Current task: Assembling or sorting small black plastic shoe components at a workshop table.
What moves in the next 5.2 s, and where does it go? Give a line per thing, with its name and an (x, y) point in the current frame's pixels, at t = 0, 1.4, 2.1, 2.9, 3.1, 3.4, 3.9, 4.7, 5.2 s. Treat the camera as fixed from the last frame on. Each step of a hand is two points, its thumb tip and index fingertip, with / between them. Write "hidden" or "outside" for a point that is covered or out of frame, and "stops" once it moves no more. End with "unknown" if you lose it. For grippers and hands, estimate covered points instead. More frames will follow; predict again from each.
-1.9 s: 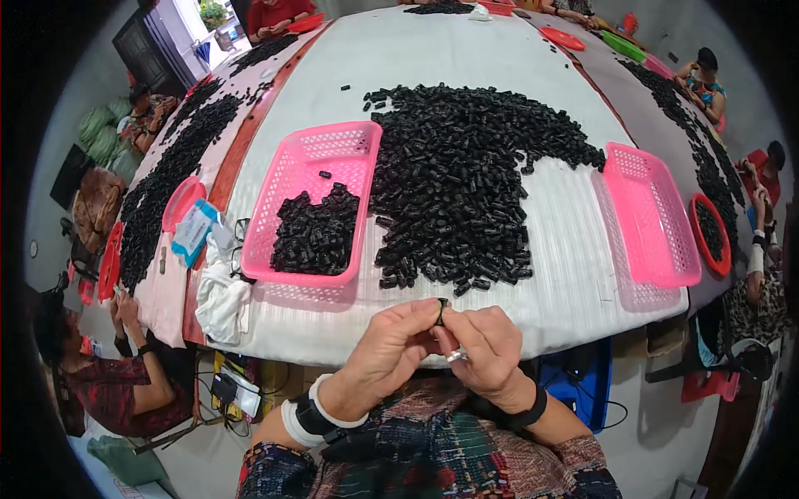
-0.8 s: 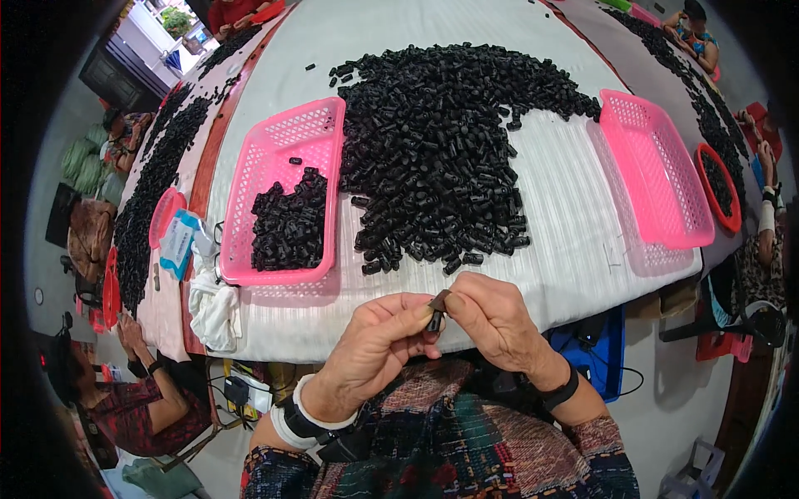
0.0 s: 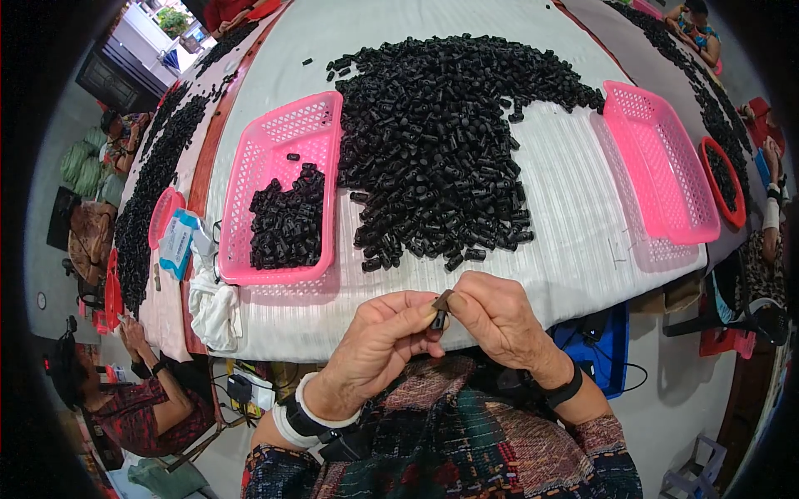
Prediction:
small blade with white-wrapped handle: (443, 301) (456, 353) (438, 347) (454, 305) (444, 280) (449, 275) (449, 308) (462, 323) (448, 317)
small black plastic piece: (439, 318) (431, 306) (415, 299) hidden hidden hidden hidden hidden hidden
small black plastic piece: (453, 262) (453, 262) (453, 262) (453, 262) (449, 267) (441, 275) (428, 289) (426, 289) (432, 300)
left hand: (425, 306)/(442, 305) (419, 298)/(441, 309) (403, 288)/(427, 297) (246, 222)/(252, 223) (248, 225)/(256, 222) (368, 286)/(377, 281) (410, 279)/(427, 281) (408, 276)/(430, 283) (416, 286)/(433, 294)
right hand: (450, 300)/(461, 308) (434, 325)/(435, 312) (438, 328)/(419, 291) (466, 310)/(469, 301) (466, 288)/(459, 263) (468, 284)/(469, 275) (431, 307)/(432, 282) (430, 308)/(439, 286) (428, 323)/(431, 276)

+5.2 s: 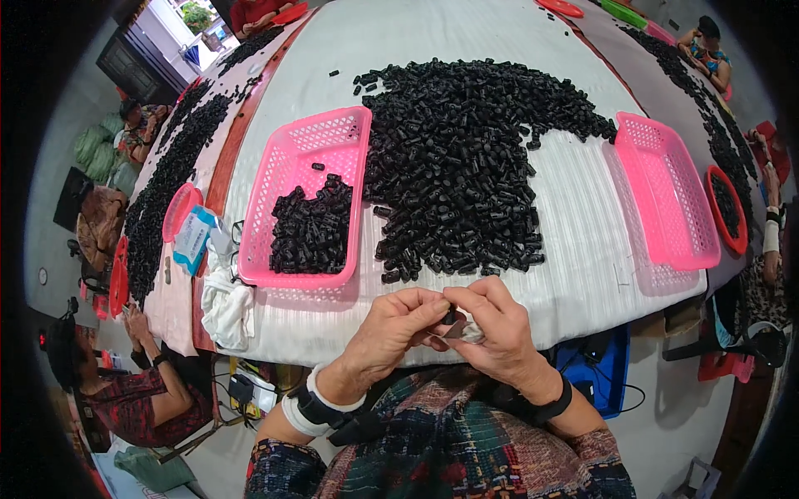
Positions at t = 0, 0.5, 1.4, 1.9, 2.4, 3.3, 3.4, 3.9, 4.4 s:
small blade with white-wrapped handle: (463, 329) (493, 326) (480, 344) (474, 357) (465, 335) (447, 315) stops
small black plastic piece: (449, 313) (452, 314) (448, 309) (449, 312) (444, 311) (442, 328) stops
left hand: (435, 299)/(450, 308) (439, 306)/(465, 312) (438, 302)/(459, 305) (436, 308)/(451, 306) (430, 304)/(445, 305) (431, 315)/(446, 316) (430, 314)/(444, 314) (432, 312)/(446, 310) (438, 314)/(450, 315)
right hand: (444, 335)/(451, 290) (453, 330)/(455, 296) (449, 328)/(457, 300) (450, 330)/(458, 311) (459, 333)/(464, 318) (453, 314)/(455, 319) stops

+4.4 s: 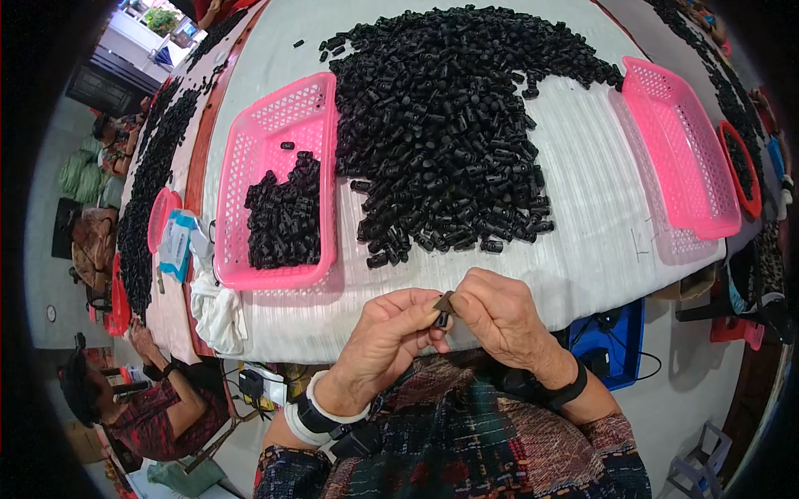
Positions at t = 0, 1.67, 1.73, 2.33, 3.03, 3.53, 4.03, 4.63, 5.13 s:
small blade with white-wrapped handle: (446, 302) (455, 315) (449, 312) (447, 308) (450, 305) (485, 314) (500, 314) (497, 289) (471, 266)
small black plastic piece: (442, 318) (436, 314) (437, 317) (440, 326) (444, 318) (458, 315) (460, 329) hidden hidden
left hand: (431, 305)/(446, 304) (420, 304)/(439, 314) (423, 308)/(441, 317) (426, 312)/(442, 319) (434, 308)/(449, 310) (441, 313)/(457, 314) (448, 314)/(466, 314) (246, 220)/(252, 222) (389, 284)/(396, 285)
right hand: (454, 301)/(459, 305) (459, 319)/(460, 315) (459, 312)/(458, 312) (455, 312)/(459, 312) (455, 307)/(465, 313) (448, 334)/(454, 302) (453, 321)/(457, 306) (483, 298)/(489, 286) (488, 274)/(488, 250)

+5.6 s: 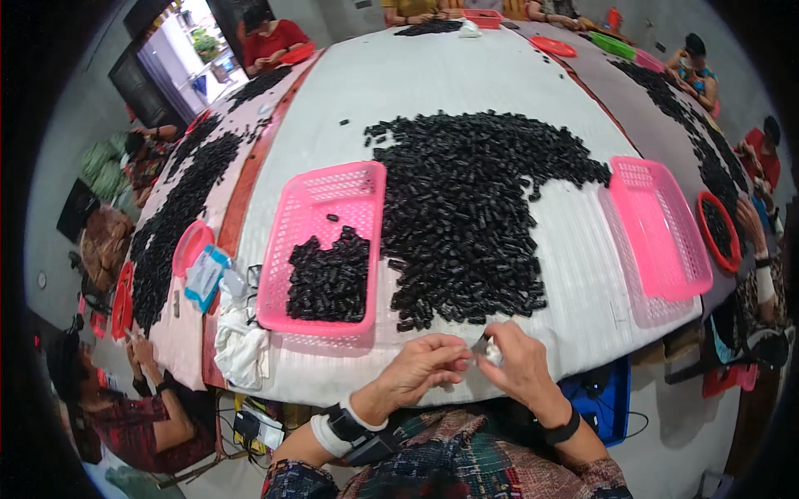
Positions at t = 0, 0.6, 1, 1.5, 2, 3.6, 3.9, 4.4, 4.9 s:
small blade with white-wrapped handle: (488, 351) (497, 366) (495, 360) (484, 368) (497, 361) (488, 395) (486, 405) (482, 361) (469, 330)
small black plastic piece: (488, 333) (471, 361) (475, 345) (475, 338) (473, 351) (469, 357) (431, 351) hidden hidden
small black plastic piece: hidden (476, 318) (476, 318) (476, 318) (476, 318) (476, 318) (476, 318) (476, 318) (471, 334)
left hand: (457, 345)/(461, 344) (461, 352)/(464, 355) (463, 339)/(475, 335) (467, 336)/(479, 329) (461, 342)/(476, 342) (462, 356)/(473, 359) (428, 349)/(437, 351) (291, 279)/(297, 274) (430, 350)/(440, 346)
right hand: (483, 355)/(492, 333) (475, 373)/(475, 356) (474, 359)/(478, 337) (476, 357)/(481, 334) (469, 367)/(473, 335) (469, 372)/(477, 358) (466, 387)/(475, 381) (487, 365)/(490, 347) (486, 332)/(486, 325)

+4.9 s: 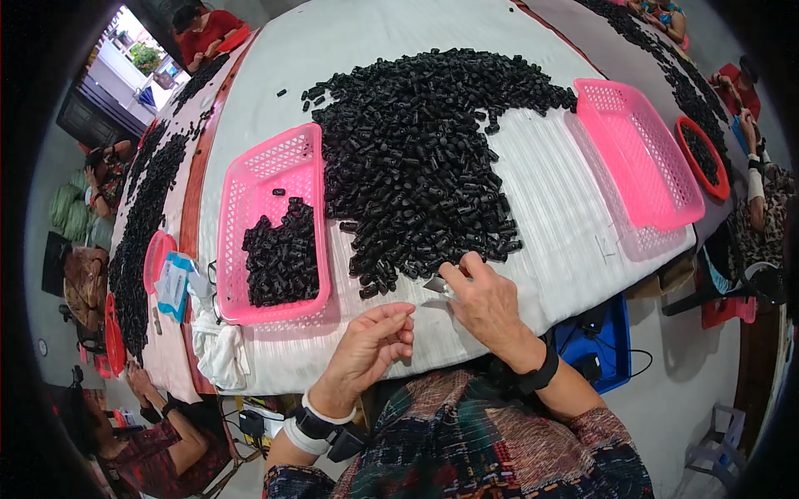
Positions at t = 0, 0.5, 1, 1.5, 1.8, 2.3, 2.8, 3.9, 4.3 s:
small blade with white-wrapped handle: (439, 287) (453, 308) (449, 336) (477, 327) (476, 329) (466, 339) (481, 331) (454, 336) (485, 325)
small black plastic piece: (439, 292) (435, 310) (437, 317) (439, 324) (443, 331) (437, 323) (445, 309) (433, 312) (442, 319)
left hand: (399, 316)/(410, 309) (421, 310)/(429, 296) (415, 312)/(427, 302) (421, 320)/(430, 318) (429, 332)/(441, 335) (433, 326)/(444, 328) (431, 310)/(449, 305) (428, 314)/(439, 315) (427, 310)/(455, 316)
right hand: (459, 286)/(457, 279) (445, 317)/(444, 302) (443, 337)/(432, 306) (450, 332)/(444, 316) (447, 339)/(439, 327) (446, 352)/(438, 317) (449, 331)/(445, 300) stops

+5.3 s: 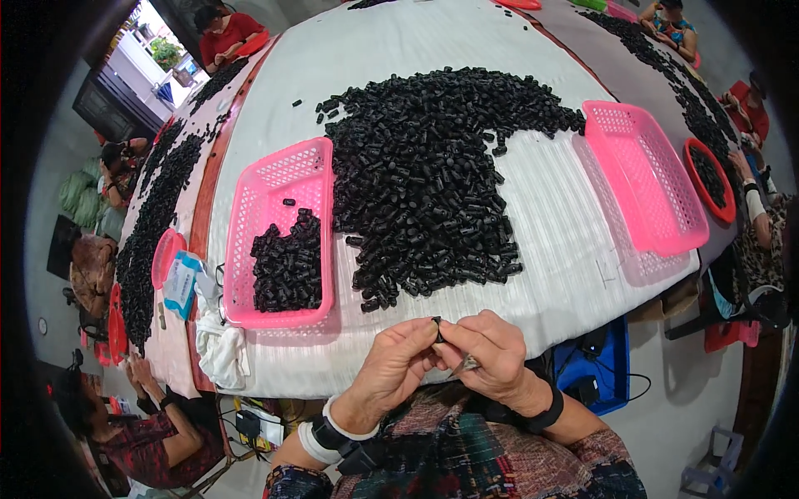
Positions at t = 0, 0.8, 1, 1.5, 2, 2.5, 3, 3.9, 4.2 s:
small blade with white-wrapped handle: (467, 364) (476, 346) (442, 345) (435, 346) (464, 364) (449, 365) (466, 332) (451, 302) (446, 300)
small black plastic piece: (438, 329) (427, 345) (430, 354) (430, 360) (434, 345) (428, 355) hidden hidden hidden
left hand: (428, 324)/(447, 328) (417, 336)/(433, 343) (420, 347)/(436, 349) (420, 346)/(436, 351) (422, 339)/(437, 344) (417, 347)/(431, 351) (257, 278)/(269, 288) (404, 333)/(411, 338) (410, 322)/(419, 324)
right hand: (441, 346)/(447, 326) (452, 352)/(451, 341) (450, 338)/(446, 349) (440, 345)/(441, 349) (438, 372)/(444, 330) (432, 370)/(427, 335) (452, 337)/(457, 320) (461, 312)/(461, 291) (453, 314)/(460, 295)

